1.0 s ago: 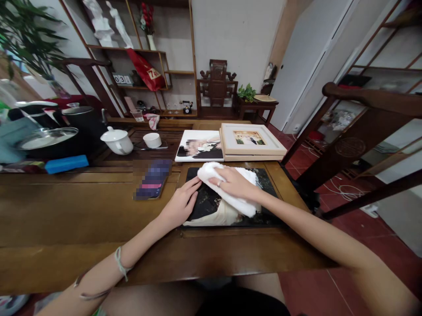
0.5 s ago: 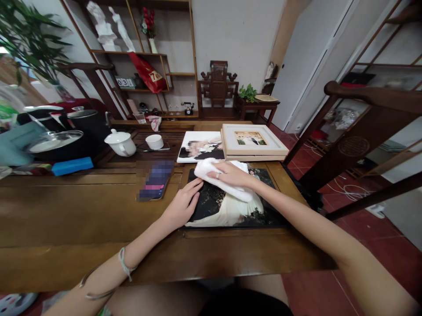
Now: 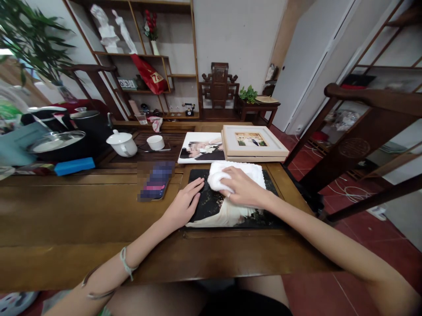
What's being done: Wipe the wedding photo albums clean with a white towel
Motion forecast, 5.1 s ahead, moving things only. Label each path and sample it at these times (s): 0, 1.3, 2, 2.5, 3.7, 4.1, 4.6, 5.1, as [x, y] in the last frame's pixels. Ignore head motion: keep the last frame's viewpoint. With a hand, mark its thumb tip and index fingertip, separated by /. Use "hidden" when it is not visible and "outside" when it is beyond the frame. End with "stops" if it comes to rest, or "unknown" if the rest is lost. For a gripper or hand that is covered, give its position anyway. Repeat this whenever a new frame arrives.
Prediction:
white folded towel: [236, 176] [231, 226] [238, 199] [255, 180] [219, 181] [246, 216] [240, 206] [256, 214]
dark wedding photo panel with white back and wooden stand: [235, 199] [235, 199] [235, 199] [235, 199] [235, 199] [235, 199] [238, 201] [242, 188]
left hand: [200, 193]/[207, 184] [201, 193]/[208, 184] [201, 193]/[208, 184] [201, 193]/[207, 184] [189, 181]/[191, 172] [187, 177]/[185, 171] [175, 174]/[183, 174] [192, 179]/[197, 174]
right hand: [223, 192]/[220, 189] [225, 265]/[220, 255] [233, 224]/[226, 219] [244, 188]/[241, 186] [207, 201]/[201, 195] [241, 249]/[238, 243] [217, 233]/[216, 219] unknown

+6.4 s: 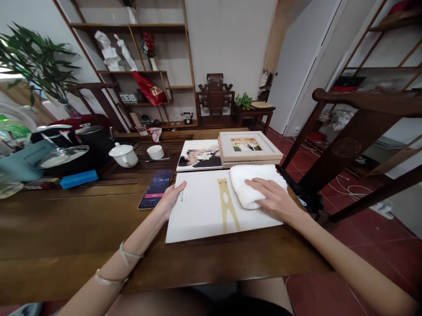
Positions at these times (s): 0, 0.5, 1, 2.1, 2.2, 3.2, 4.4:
white folded towel: [257, 184] [258, 188] [259, 188] [259, 188] [259, 189] [260, 184] [260, 201]
left hand: [189, 183]/[191, 183] [198, 188]/[192, 185] [198, 196]/[189, 185] [196, 196]/[187, 188] [197, 196]/[187, 188] [194, 197]/[198, 187] [193, 198]/[198, 187]
right hand: [259, 196]/[259, 204] [263, 202]/[255, 205] [264, 203]/[255, 205] [264, 204]/[251, 203] [264, 204]/[251, 203] [268, 198]/[261, 202] [262, 220]/[255, 221]

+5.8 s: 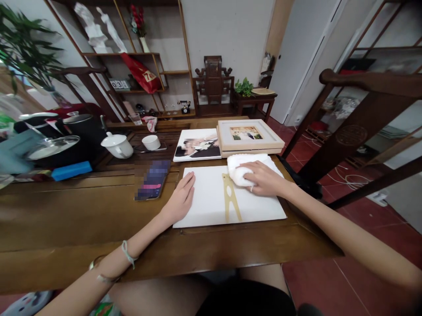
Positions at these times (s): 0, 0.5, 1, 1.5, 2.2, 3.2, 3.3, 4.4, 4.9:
white folded towel: [252, 169] [261, 196] [257, 183] [255, 180] [241, 197] [220, 186] [222, 210] [255, 176] [203, 173]
right hand: [250, 185]/[245, 183] [264, 219]/[259, 217] [256, 205]/[250, 201] [250, 199]/[246, 195] [236, 222]/[228, 217] [209, 207]/[201, 201] [205, 235]/[199, 230] [244, 178]/[244, 178] [190, 170]/[190, 171]

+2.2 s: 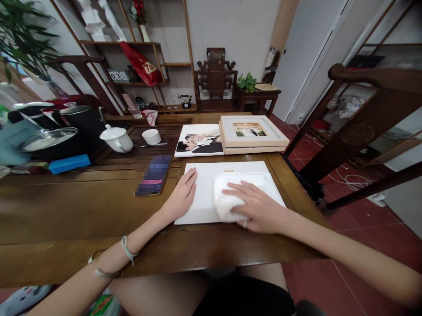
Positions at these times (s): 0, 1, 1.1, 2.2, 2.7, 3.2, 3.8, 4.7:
white folded towel: [244, 195] [222, 184] [224, 208] [259, 175] [205, 170] [236, 171] [224, 201] [224, 167]
right hand: [238, 221]/[230, 215] [211, 205]/[203, 198] [207, 233]/[200, 228] [247, 176]/[246, 176] [192, 166]/[192, 168] [219, 173]/[218, 172] [213, 228]/[203, 221] [215, 183]/[206, 179]

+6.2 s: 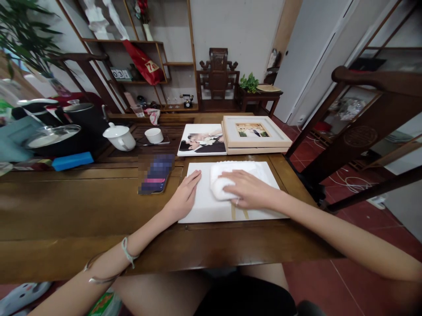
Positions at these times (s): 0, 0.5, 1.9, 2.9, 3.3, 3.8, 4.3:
white folded towel: [237, 181] [258, 170] [260, 170] [268, 198] [266, 191] [256, 192] [250, 179]
right hand: [234, 200]/[225, 195] [252, 177]/[248, 176] [261, 185]/[256, 185] [265, 224]/[262, 221] [263, 212]/[258, 210] [248, 214]/[243, 214] [241, 198]/[236, 196]

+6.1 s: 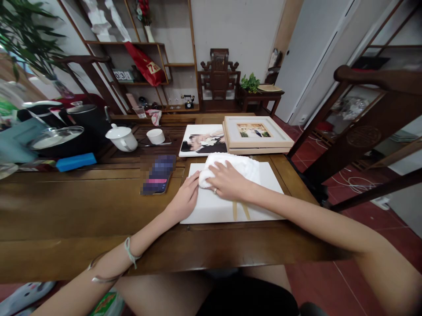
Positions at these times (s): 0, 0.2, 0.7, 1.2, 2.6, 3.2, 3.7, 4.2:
white folded towel: [229, 171] [230, 197] [232, 178] [208, 169] [273, 208] [265, 180] [274, 196] [255, 189]
right hand: [212, 188]/[208, 182] [208, 218]/[204, 212] [218, 186]/[213, 183] [196, 166]/[195, 168] [281, 236]/[277, 238] [265, 201]/[259, 199] [274, 213]/[272, 215] [254, 211]/[246, 210]

